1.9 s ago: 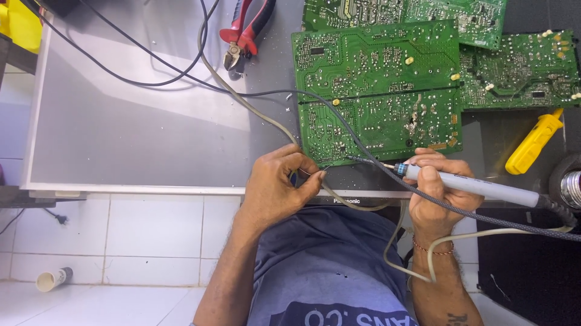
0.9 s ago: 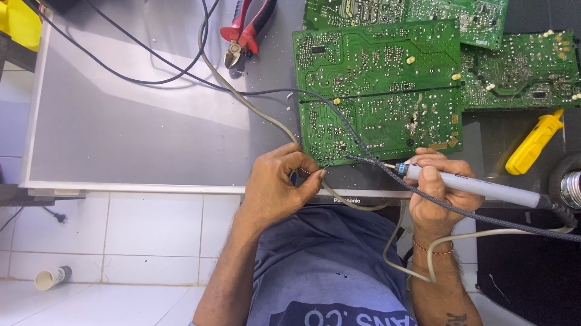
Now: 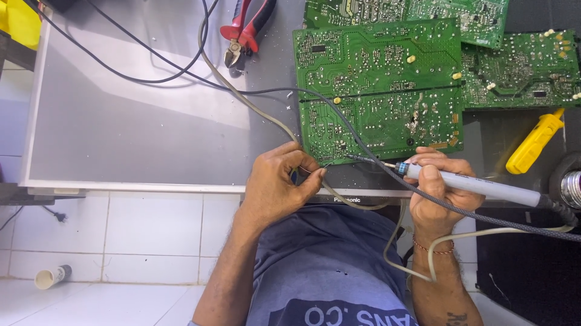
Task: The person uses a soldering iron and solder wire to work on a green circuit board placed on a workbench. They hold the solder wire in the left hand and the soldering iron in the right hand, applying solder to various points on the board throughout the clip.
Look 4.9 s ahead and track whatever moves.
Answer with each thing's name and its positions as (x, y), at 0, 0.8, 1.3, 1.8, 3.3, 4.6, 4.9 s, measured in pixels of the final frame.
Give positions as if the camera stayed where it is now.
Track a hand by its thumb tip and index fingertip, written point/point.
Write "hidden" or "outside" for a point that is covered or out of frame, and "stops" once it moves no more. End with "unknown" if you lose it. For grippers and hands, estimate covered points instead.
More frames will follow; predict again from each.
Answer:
grey soldering iron: (460, 183) (461, 183) (466, 184) (465, 183) (470, 183) (474, 169) (471, 169)
right hand: (429, 167)/(430, 167) (429, 166)/(430, 166) (435, 168)/(436, 170) (432, 168)/(434, 169) (439, 168)/(438, 170) (445, 154)/(442, 160) (442, 154)/(441, 158)

